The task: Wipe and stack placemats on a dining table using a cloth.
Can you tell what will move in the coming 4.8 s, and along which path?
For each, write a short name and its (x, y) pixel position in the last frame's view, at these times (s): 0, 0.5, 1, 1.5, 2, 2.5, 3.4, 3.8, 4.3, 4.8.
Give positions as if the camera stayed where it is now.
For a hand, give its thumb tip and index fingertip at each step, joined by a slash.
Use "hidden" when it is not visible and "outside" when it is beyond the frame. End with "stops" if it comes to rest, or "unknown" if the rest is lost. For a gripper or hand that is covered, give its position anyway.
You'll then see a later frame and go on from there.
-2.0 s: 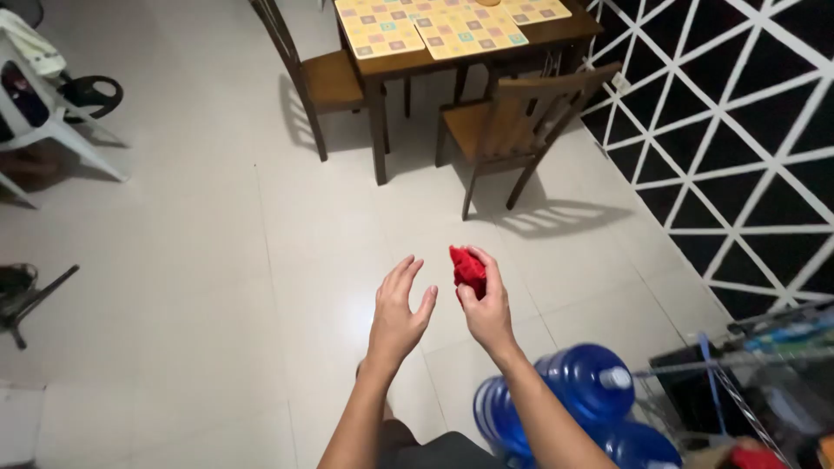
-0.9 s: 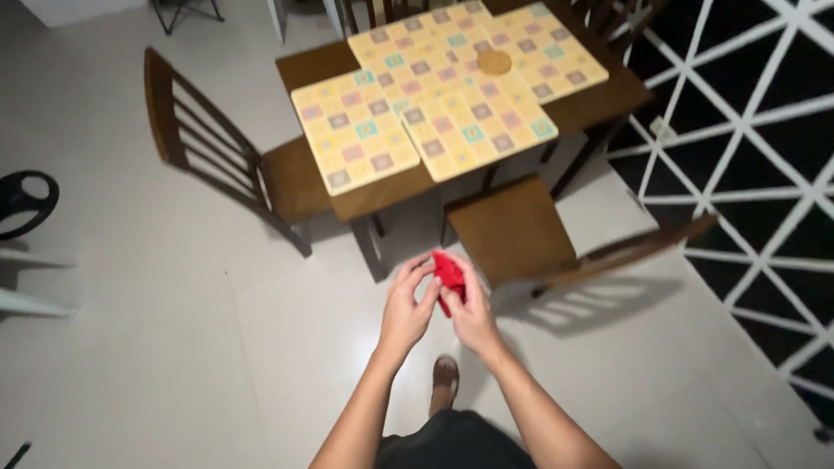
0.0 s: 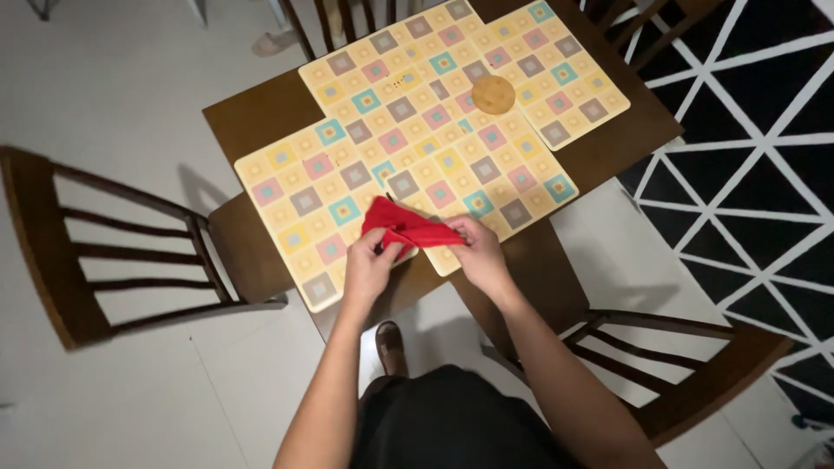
red cloth: (404, 227) (423, 260) (419, 183) (422, 206) stops
round wooden coaster: (493, 94) (493, 94) (493, 94) (493, 94) (491, 95) (492, 115) (608, 323) (733, 434) outside outside
left hand: (399, 242)/(397, 234) (408, 209)/(413, 213) (359, 169)/(365, 176) (435, 183)/(415, 161) (447, 162)/(419, 144) (451, 161)/(424, 142) (526, 287)/(525, 259) (674, 388)/(675, 346) outside outside
right hand: (447, 240)/(444, 228) (419, 211)/(415, 213) (487, 148)/(482, 144) (488, 145)/(497, 130) (486, 101)/(511, 82) (496, 111)/(501, 110) (625, 339)/(651, 315) (752, 464)/(782, 463) outside outside

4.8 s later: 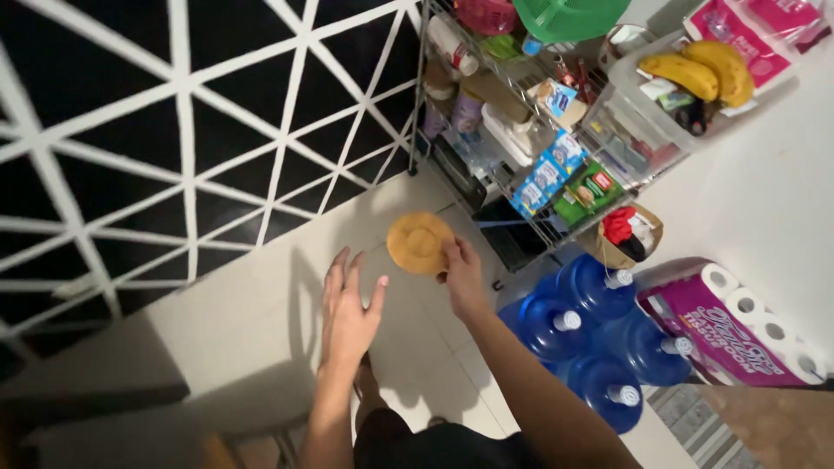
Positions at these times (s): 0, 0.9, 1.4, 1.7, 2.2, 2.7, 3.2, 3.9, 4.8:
round wooden coaster: (420, 242) (434, 112) (445, 89) (429, 75) hidden hidden hidden hidden hidden
left hand: (383, 279)/(361, 253) (361, 129)/(347, 111) (365, 137)/(352, 123) (339, 140)/(320, 124) (247, 198)/(216, 193) outside outside outside outside
right hand: (449, 242)/(441, 239) (440, 124)/(439, 124) (451, 102)/(449, 101) (424, 97)/(425, 95) (278, 185)/(262, 162) (210, 386)/(165, 367) outside outside outside

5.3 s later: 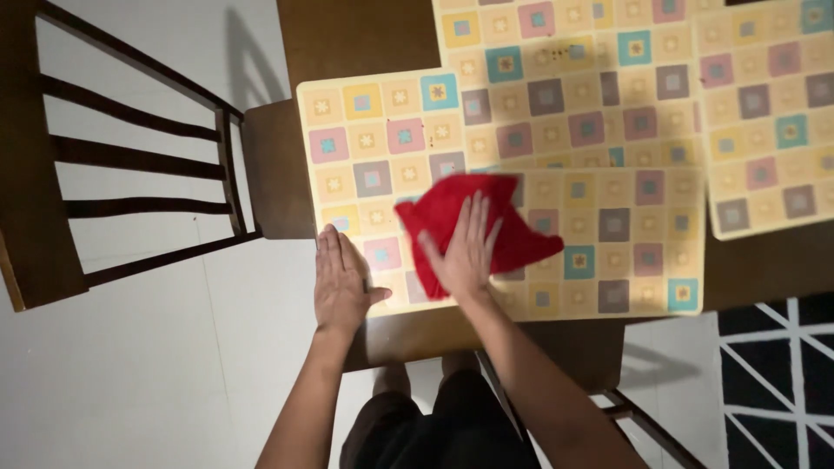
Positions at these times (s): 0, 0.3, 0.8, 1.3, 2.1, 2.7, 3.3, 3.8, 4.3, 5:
red cloth: (469, 231) (468, 141) (400, 214) (437, 112) (413, 189) (364, 225) (380, 232) (400, 324) (504, 324) (665, 242)
yellow checkered placemat: (586, 242) (593, 220) (593, 220) (593, 220) (593, 220) (593, 220) (593, 220) (593, 220) (593, 220) (606, 209)
left hand: (389, 295)/(334, 234) (390, 294)/(337, 231) (379, 291)/(337, 234) (386, 291)/(328, 237) (386, 292)/(315, 256) (385, 306)/(317, 250) (362, 306)/(318, 255) (357, 307)/(318, 254) (373, 309)/(326, 250) (508, 271)/(517, 198)
right hand: (423, 233)/(470, 198) (450, 126)/(449, 109) (353, 262)/(355, 224) (412, 128)/(418, 85) (390, 198)/(374, 181) (331, 258)/(311, 226) (352, 277)/(336, 241) (385, 371)/(367, 343) (506, 330)/(504, 320) (679, 234)/(682, 215)

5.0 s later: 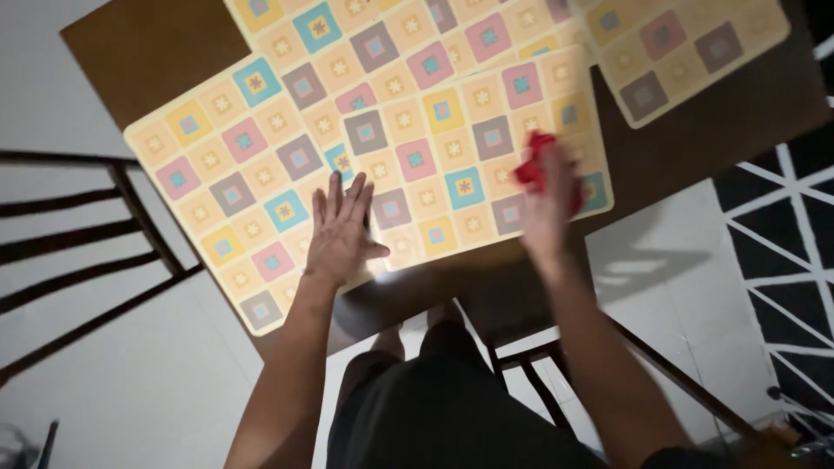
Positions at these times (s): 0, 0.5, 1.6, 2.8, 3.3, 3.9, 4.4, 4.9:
red cloth: (547, 175) (472, 188) (602, 171) (470, 26) (333, 36) outside outside (391, 76)
left hand: (387, 256)/(366, 183) (388, 259)/(366, 184) (400, 262)/(370, 183) (382, 139)/(324, 102) (380, 141)/(322, 109) stops
right hand: (543, 167)/(547, 144) (441, 207)/(454, 163) (571, 172)/(605, 143) (461, 44)/(453, 13) (314, 75)/(305, 51) (263, 8)/outside outside (386, 110)/(363, 90)

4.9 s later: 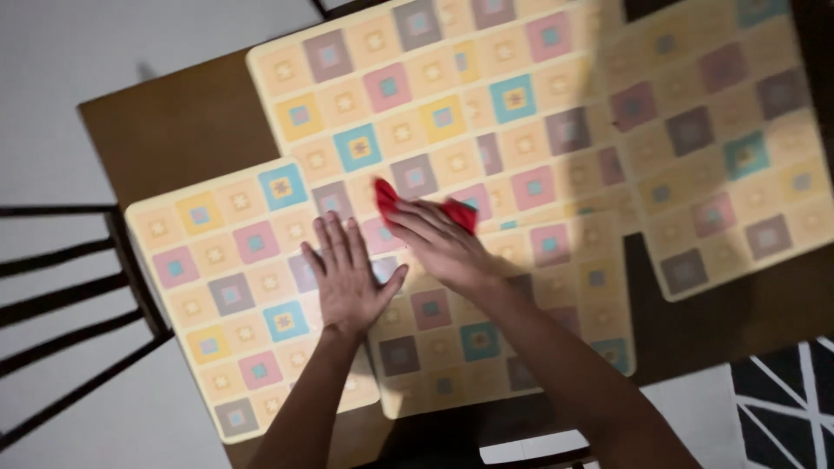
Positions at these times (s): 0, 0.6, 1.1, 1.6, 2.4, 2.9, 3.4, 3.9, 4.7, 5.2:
red cloth: (424, 212) (686, 105) (695, 220) (799, 179) (605, 132) (600, 30) (526, 152) (587, 139) (541, 318) (389, 411)
yellow checkered placemat: (717, 141) (717, 141) (678, 146) (717, 172) (745, 174) stops
left hand: (404, 266)/(345, 220) (558, 146)/(577, 93) (635, 122)/(617, 76) (689, 180)/(672, 96) (523, 245)/(484, 158) (521, 240)/(478, 156) (521, 243)/(478, 156) (461, 303)/(426, 242) (462, 314)/(425, 257) (426, 311)/(385, 264)
right hand: (412, 245)/(391, 222) (709, 119)/(720, 82) (689, 209)/(712, 186) (806, 165)/(830, 142) (584, 154)/(586, 125) (584, 1)/outside (504, 176)/(497, 142) (543, 155)/(540, 128) (523, 330)/(540, 305) outside/(322, 451)

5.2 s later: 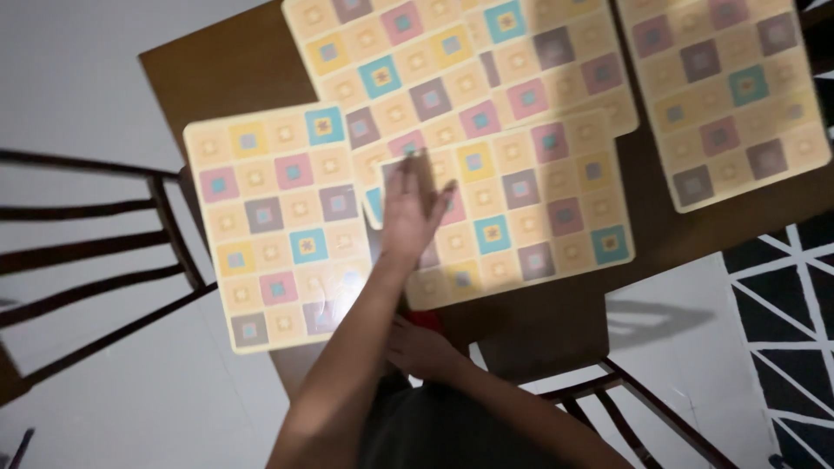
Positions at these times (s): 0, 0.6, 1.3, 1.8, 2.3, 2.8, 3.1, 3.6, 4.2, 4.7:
red cloth: (422, 323) (377, 324) stops
yellow checkered placemat: (280, 228) (267, 205) (489, 233) (517, 225) (574, 203) (803, 106) outside outside outside outside
yellow checkered placemat: (506, 211) (506, 211) (506, 211) (493, 198) (537, 176) (695, 106) (714, 88) (729, 69) hidden hidden
yellow checkered placemat: (541, 50) (541, 50) (541, 50) (541, 50) (541, 50) (541, 50) (541, 50) (541, 50) (541, 63) (649, 57)
left hand: (454, 193)/(415, 157) (205, 266)/(191, 246) (402, 213)/(399, 197) (389, 223)/(393, 238) (436, 207)/(423, 207) (594, 68)/(579, 56) (672, 77)/(630, 49) (640, 64)/(656, 7) (562, 187)/(578, 154) (552, 214)/(536, 168)
right hand: (389, 358)/(369, 341) (340, 305)/(340, 284) (620, 238)/(623, 230) (625, 246)/(654, 235) (660, 254)/(657, 237) (732, 223)/(734, 213) (721, 194)/(727, 212) (735, 183)/(778, 187) (630, 150)/(661, 138) (773, 128)/(775, 120)

